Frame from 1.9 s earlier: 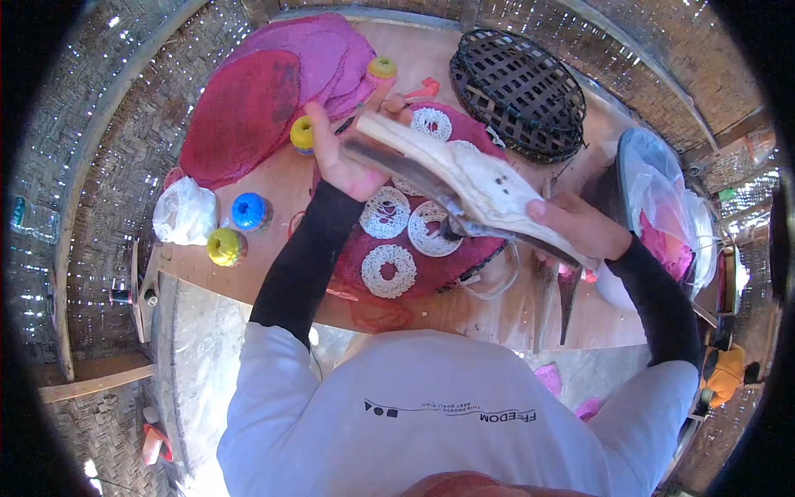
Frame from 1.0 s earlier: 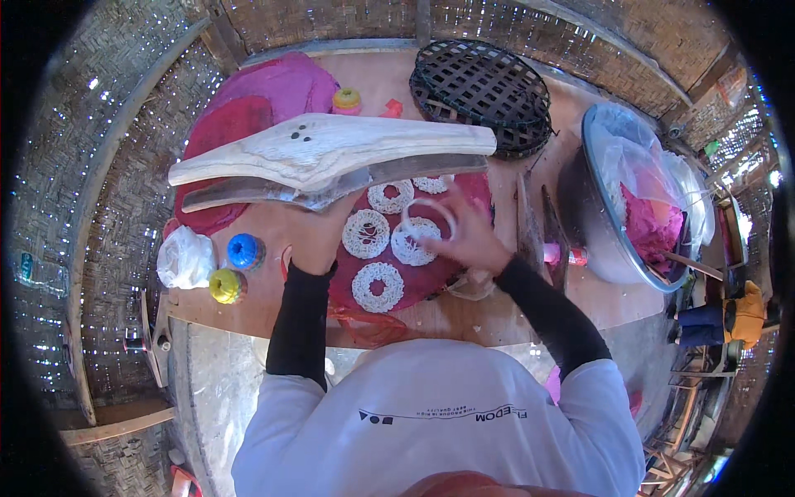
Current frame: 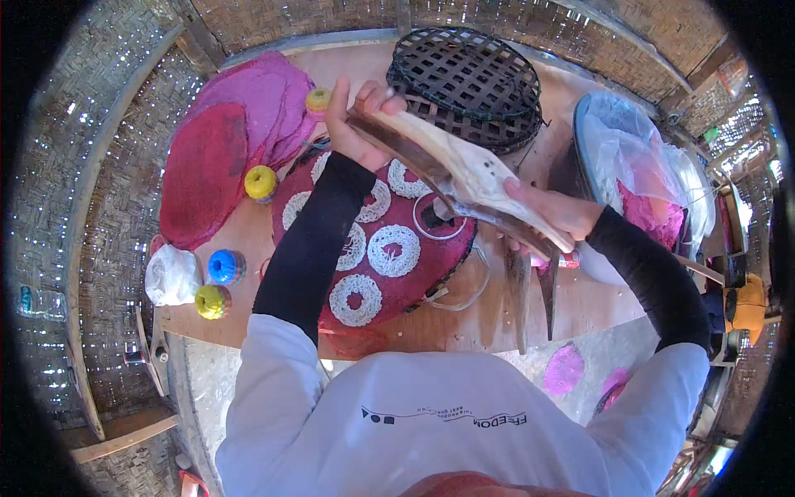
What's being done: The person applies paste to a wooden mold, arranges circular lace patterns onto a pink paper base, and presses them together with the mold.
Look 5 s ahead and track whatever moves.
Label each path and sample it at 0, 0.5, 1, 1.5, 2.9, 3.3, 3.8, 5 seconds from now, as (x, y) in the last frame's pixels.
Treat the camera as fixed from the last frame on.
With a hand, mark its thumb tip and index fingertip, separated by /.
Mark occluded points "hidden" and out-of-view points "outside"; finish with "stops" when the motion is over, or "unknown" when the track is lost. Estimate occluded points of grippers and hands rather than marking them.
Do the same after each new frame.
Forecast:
pale wooden press plunger: (470, 171) (458, 176) (440, 166) (477, 125) (188, 292) (180, 286) (197, 269) (191, 282)
brown wooden press handle with metal barrel: (450, 193) (443, 202) (431, 192) (445, 150) (191, 325) (190, 318) (196, 302) (192, 315)
white plastic ring mold: (440, 215) (440, 215) (440, 215) (440, 215) (308, 277) (307, 276) (307, 276) (313, 266)
left hand: (333, 76)/(358, 99) (353, 106)/(359, 128) (337, 99)/(339, 122) (446, 191)/(450, 143) (209, 284)/(189, 274) (202, 283)/(182, 273) (221, 267)/(182, 256) (218, 278)/(185, 269)
right hand: (510, 179)/(498, 225) (496, 187)/(508, 234) (470, 191)/(500, 218) (525, 161)/(499, 208) (323, 303)/(285, 246) (475, 141)/(476, 141) (461, 159)/(466, 153) (324, 295)/(323, 290)

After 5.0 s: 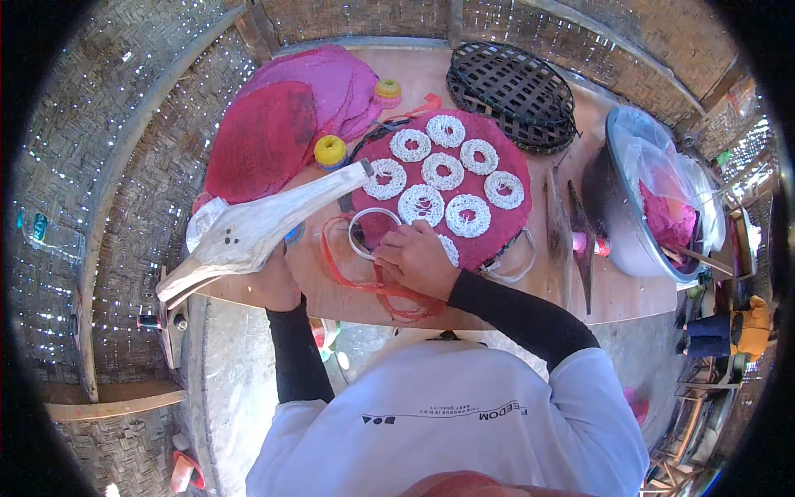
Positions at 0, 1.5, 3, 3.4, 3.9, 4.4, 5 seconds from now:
pale wooden press plunger: (248, 232) (667, 154) (496, 86) (502, 92) (523, 72) (631, 76) (545, 37)
brown wooden press handle with metal barrel: (242, 267) (582, 193) (477, 166) (480, 172) (512, 134) (621, 133) (546, 88)
wooden spatula for white paste: hidden (719, 265) (625, 235) (607, 221) (632, 211) (708, 208) (720, 186)
left hand: (280, 231)/(243, 219) (628, 168)/(617, 115) (482, 98)/(470, 77) (488, 96)/(477, 78) (506, 82)/(498, 65) (634, 129)/(633, 113) (577, 98)/(581, 70)
right hand: (384, 262)/(383, 258) (708, 180)/(706, 176) (642, 262)/(643, 263) (607, 243)/(608, 244) (625, 215)/(620, 222) (711, 229)/(708, 220) (691, 233)/(700, 208)

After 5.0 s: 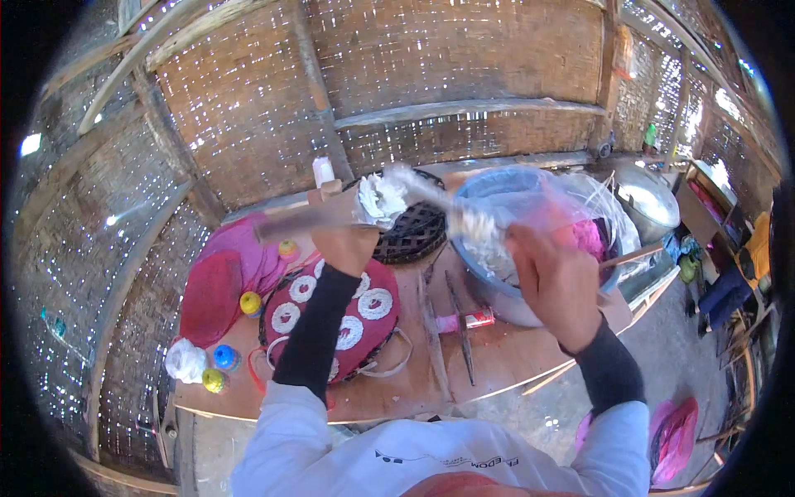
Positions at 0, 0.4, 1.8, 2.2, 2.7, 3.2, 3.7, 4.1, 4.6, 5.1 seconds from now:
pale wooden press plunger: (327, 181) (299, 203) (326, 347) (304, 301) (278, 334) (265, 293) (280, 315) (290, 311) (275, 326) (260, 279)
brown wooden press handle with metal barrel: (342, 219) (319, 240) (228, 307) (242, 338) (281, 352) (255, 318) (270, 333) (287, 335) (273, 344) (252, 304)
wooden spatula for white paste: (453, 209) (381, 261) hidden (551, 286) stops
left hand: (378, 210)/(364, 188) (367, 209)/(349, 197) (240, 307)/(238, 284) (262, 347)/(250, 330) (306, 381)/(302, 362) (170, 276)/(196, 247) (201, 292)/(212, 299) (220, 302)/(232, 307) (209, 307)/(217, 315) (267, 314)/(260, 285)
right hand: (514, 262)/(508, 232) (431, 313)/(416, 263) (358, 303)/(299, 338) (293, 317)/(309, 268) (289, 380)/(283, 314) (312, 301)/(316, 328) (307, 317)/(320, 342) (307, 305)/(335, 335) (291, 325)/(328, 350) (297, 280)/(294, 304)

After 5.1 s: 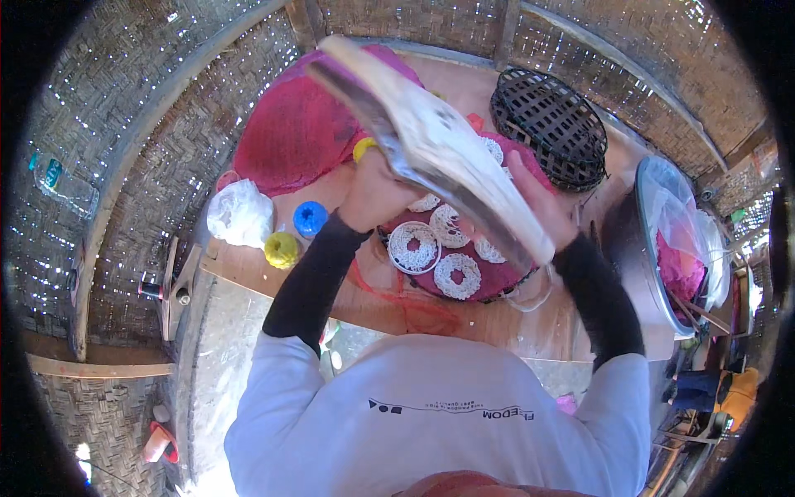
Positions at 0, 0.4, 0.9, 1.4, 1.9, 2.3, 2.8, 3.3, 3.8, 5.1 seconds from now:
pale wooden press plunger: (441, 139) (332, 121) (343, 120) (314, 124) (292, 159) (238, 163) (302, 154) (507, 143) (585, 150) (577, 149)
brown wooden press handle with metal barrel: (410, 168) (332, 159) (342, 158) (316, 165) (292, 203) (248, 202) (305, 191) (490, 137) (602, 151) (594, 165)
wooden press plunger with pink-stained piston: (581, 273) (581, 273) (581, 273) (581, 273) (581, 273) (581, 273) (581, 273) (581, 273) (581, 273) (498, 225)
dark wooden press handle with pink barrel: (601, 291) (601, 291) (601, 291) (601, 291) (601, 291) (601, 291) (601, 291) (601, 291) (601, 291) (478, 255)
white plastic ring mold: (414, 248) (416, 248) (417, 234) (515, 328) (515, 336) stops
left hand: (434, 193)/(433, 146) (355, 168)/(344, 147) (362, 172)/(360, 162) (334, 181)/(330, 164) (316, 208)/(308, 197) (275, 210)/(272, 209) (324, 201)/(314, 187) (415, 198)/(386, 163) (391, 233)/(390, 229) (380, 135)/(407, 148)
right hand: (509, 171)/(472, 192) (420, 277)/(411, 209) (424, 263)/(428, 191) (516, 328)/(508, 298) (386, 264)/(375, 242) (398, 256)/(396, 248) (445, 221)/(439, 215) (511, 221)/(507, 188) (575, 200)/(610, 171) (550, 245)/(519, 277)

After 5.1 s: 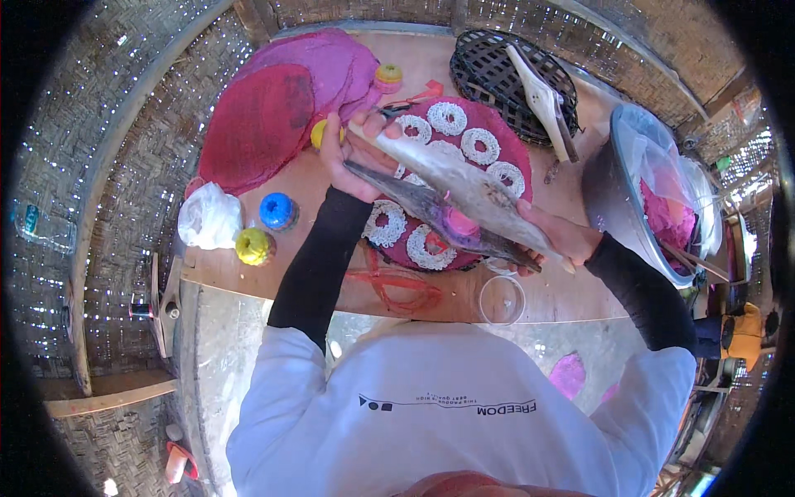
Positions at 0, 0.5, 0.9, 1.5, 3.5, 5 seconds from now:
wooden press plunger with pink-stained piston: (462, 186) (453, 196) (419, 174) (382, 176) (487, 167) (515, 132)
dark wooden press handle with pink barrel: (447, 221) (442, 227) (395, 195) (374, 206) (473, 189) (496, 145)
left hand: (326, 115)/(354, 122) (323, 134)/(337, 155) (257, 111)/(280, 133) (248, 141)/(266, 160) (385, 85)/(395, 106) (426, 48)/(433, 67)
right hand: (521, 201)/(495, 238) (503, 199)/(489, 246) (476, 184)/(463, 203) (435, 169)/(435, 214) (525, 180)/(523, 218) (553, 146)/(550, 181)

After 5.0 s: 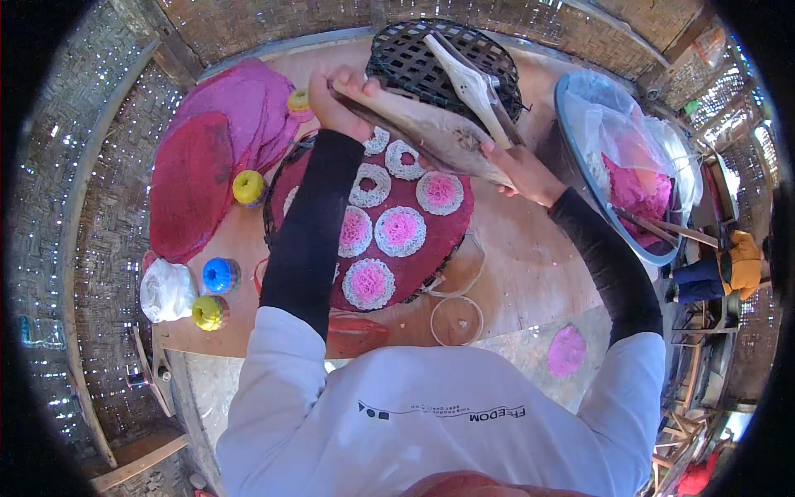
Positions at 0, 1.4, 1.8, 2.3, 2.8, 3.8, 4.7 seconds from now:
wooden press plunger with pink-stained piston: (441, 134) (389, 94) (502, 195) (691, 306) (454, 87) (502, 87) (448, 66)
dark wooden press handle with pink barrel: (422, 154) (359, 113) (451, 210) (396, 246) (341, 237) (467, 260) (430, 192)
wooden spatula for white paste: (646, 226) (646, 226) (646, 226) (646, 226) (646, 226) (595, 109) (586, 136)
wooden spatula for pink paste: (683, 232) (683, 232) (683, 232) (683, 232) (683, 232) hidden (699, 210)
left hand: (321, 68)/(332, 87) (405, 141)/(401, 94) (448, 182)/(449, 163) (428, 279)/(443, 248) (389, 191)/(302, 139) (483, 183)/(442, 177) (434, 151)/(404, 123)
right hand: (485, 144)/(492, 180) (455, 103)/(465, 131) (515, 55)/(492, 69) (755, 312)/(756, 289) (626, 210)/(629, 190) (591, 143)/(595, 141) (673, 218)/(670, 217)

